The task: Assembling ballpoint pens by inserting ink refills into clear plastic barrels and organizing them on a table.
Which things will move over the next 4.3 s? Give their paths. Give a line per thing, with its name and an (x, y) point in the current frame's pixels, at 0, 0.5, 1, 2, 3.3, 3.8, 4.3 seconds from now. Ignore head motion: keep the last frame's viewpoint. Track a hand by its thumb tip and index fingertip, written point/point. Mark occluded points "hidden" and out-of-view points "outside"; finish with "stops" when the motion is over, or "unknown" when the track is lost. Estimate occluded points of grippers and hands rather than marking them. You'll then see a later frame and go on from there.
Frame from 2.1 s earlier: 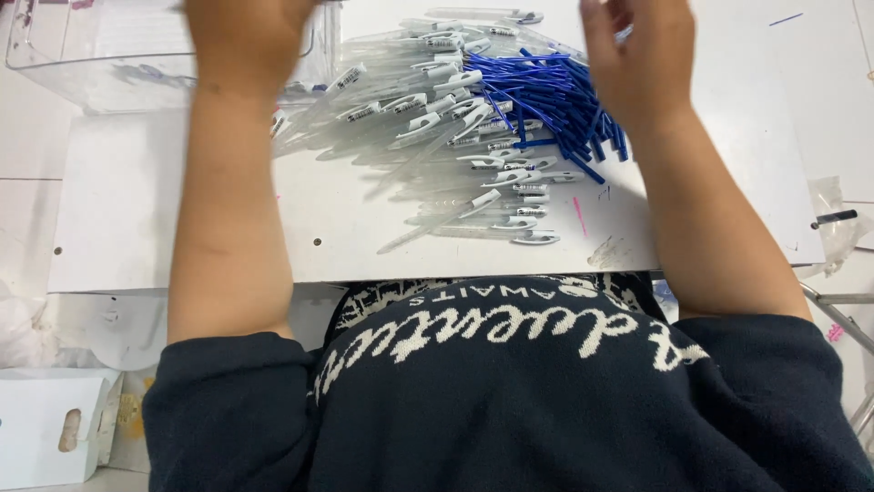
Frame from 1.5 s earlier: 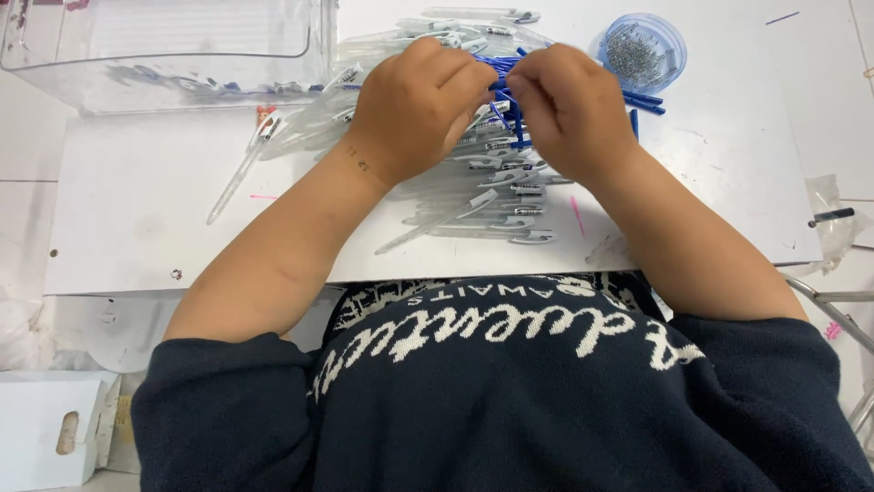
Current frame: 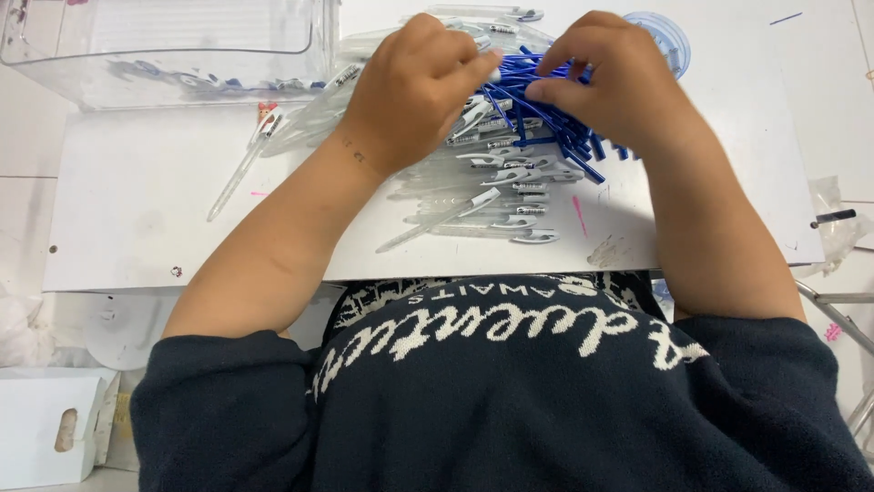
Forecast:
clear pen barrel with white clip: (489, 66) (474, 67) (321, 39) hidden hidden hidden hidden
left hand: (471, 65)/(497, 53) (477, 52)/(507, 73) (416, 37)/(482, 22) (482, 132)/(498, 113) outside/(203, 78) outside/(188, 62) (458, 6)/(473, 23)
right hand: (528, 90)/(539, 75) (511, 86)/(506, 81) (553, 85)/(562, 62) outside/(606, 20) (606, 12)/(636, 56) (610, 10)/(666, 40) (507, 102)/(498, 70)

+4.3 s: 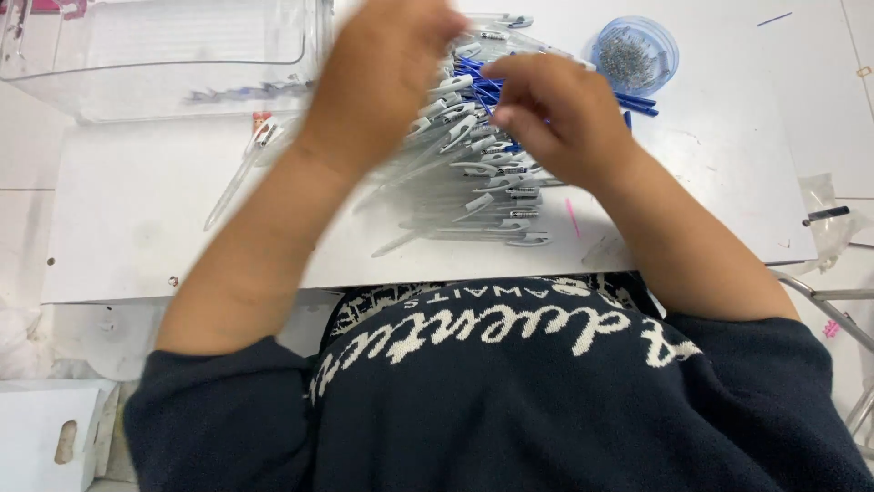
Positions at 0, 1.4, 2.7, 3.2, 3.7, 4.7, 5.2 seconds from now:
clear pen barrel with white clip: (239, 176) (239, 176) (239, 176) (239, 176) (239, 176) (239, 176) (260, 158)
clear pen barrel with white clip: hidden (359, 53) (316, 72) (346, 59) (381, 42) hidden hidden
left hand: (446, 17)/(462, 33) (478, 79)/(482, 93) (410, 60)/(457, 61) (507, 93)/(510, 107) (506, 93)/(496, 115) (478, 136)/(499, 117) (266, 178)/(254, 152)
right hand: (498, 108)/(488, 78) (488, 116)/(488, 102) (585, 76)/(585, 77) (535, 59)/(492, 113) (523, 59)/(503, 120) (614, 24)/(615, 28) (619, 44)/(613, 43)

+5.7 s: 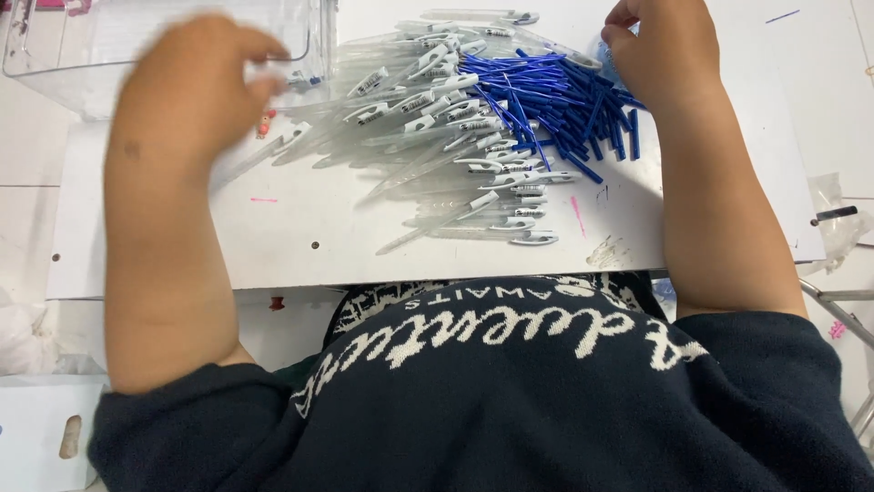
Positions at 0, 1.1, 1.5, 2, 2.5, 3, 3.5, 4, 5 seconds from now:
clear pen barrel with white clip: hidden hidden (495, 76) (455, 39) (322, 74) (346, 50) (375, 20) (389, 21) hidden
blue ink refill: hidden hidden hidden (529, 23) (504, 31) hidden hidden hidden hidden
left hand: (274, 79)/(285, 52) (440, 28)/(467, 12) (477, 80)/(496, 66) (424, 54)/(472, 27) (419, 62)/(460, 36) (426, 69)/(471, 46) (503, 69)/(517, 73) (507, 65)/(525, 81) (451, 81)/(464, 60)
right hand: (614, 31)/(612, 30) (566, 19)/(565, 8) (528, 68)/(520, 82) (588, 5)/(574, 41) (565, 70)/(568, 69) (568, 52)/(565, 55) (555, 31)/(511, 77) (534, 36)/(523, 103) (626, 2)/(640, 19)

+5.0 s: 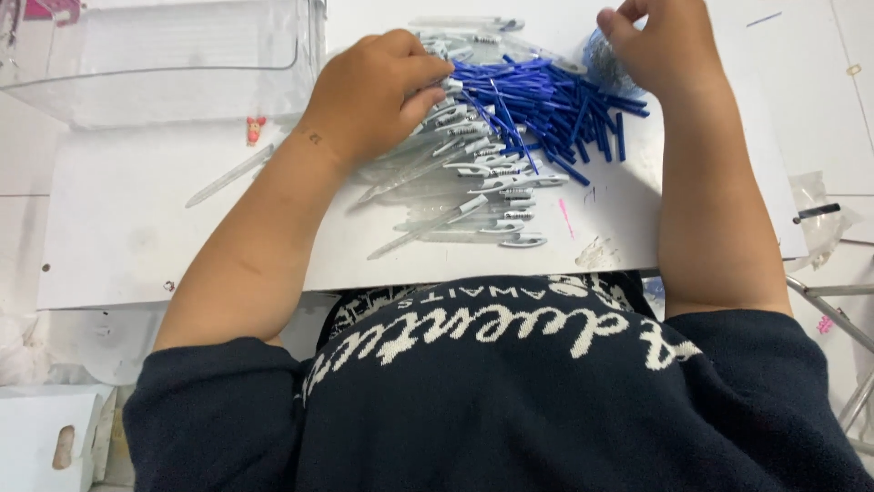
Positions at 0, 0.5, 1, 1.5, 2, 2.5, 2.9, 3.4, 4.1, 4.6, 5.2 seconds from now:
clear pen barrel with white clip: hidden hidden hidden hidden hidden hidden hidden hidden (436, 62) (467, 81) (469, 82)
left hand: (438, 96)/(450, 75) (438, 95)/(444, 81) (438, 101)/(434, 85) (429, 94)/(421, 87) (437, 86)/(448, 69) (441, 92)/(444, 81) (399, 41)/(385, 89) (428, 86)/(402, 95) (425, 79)/(419, 76) (447, 83)/(455, 77) (449, 85)/(456, 80)
right hand: (606, 15)/(620, 31) (623, 12)/(629, 40) (615, 56)/(632, 59) (638, 60)/(629, 66) (632, 59)/(617, 47) (618, 43)/(653, 68) (668, 5)/(659, 19) (664, 65)/(686, 68) (674, 66)/(660, 65) (518, 74)/(512, 73) (514, 78)/(509, 75)

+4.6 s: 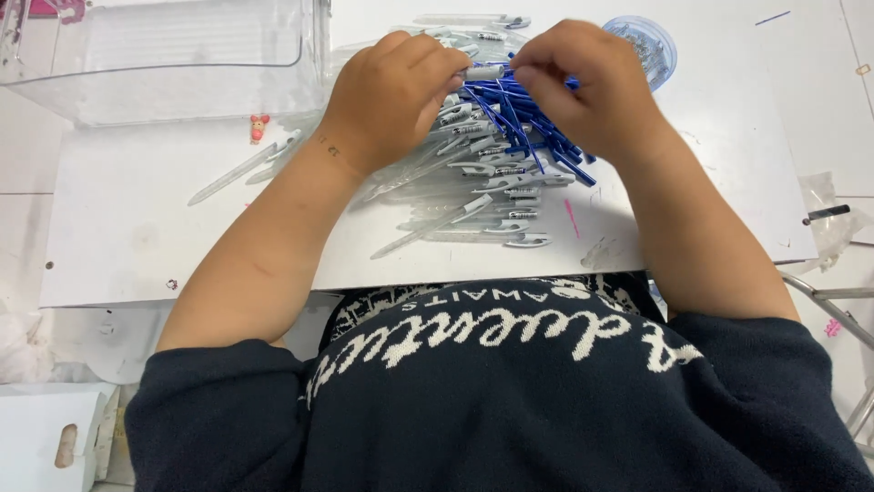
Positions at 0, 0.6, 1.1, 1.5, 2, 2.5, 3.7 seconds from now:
clear pen barrel with white clip: (472, 74) (475, 75) (441, 26) (451, 41) (462, 57) (444, 24) (463, 61)
blue ink refill: hidden hidden (528, 90) (533, 61) (511, 59) (482, 5) (517, 56)
left hand: (452, 76)/(461, 70) (455, 78)/(462, 73) (432, 45)/(431, 28) (443, 53)/(441, 48) (441, 63)/(449, 56) (433, 47)/(437, 26) (447, 73)/(457, 52)
right hand: (525, 67)/(519, 66) (521, 72)/(515, 68) (510, 96)/(509, 80) (525, 62)/(525, 61) (535, 51)/(528, 63) (596, 10)/(598, 22) (547, 50)/(544, 50)

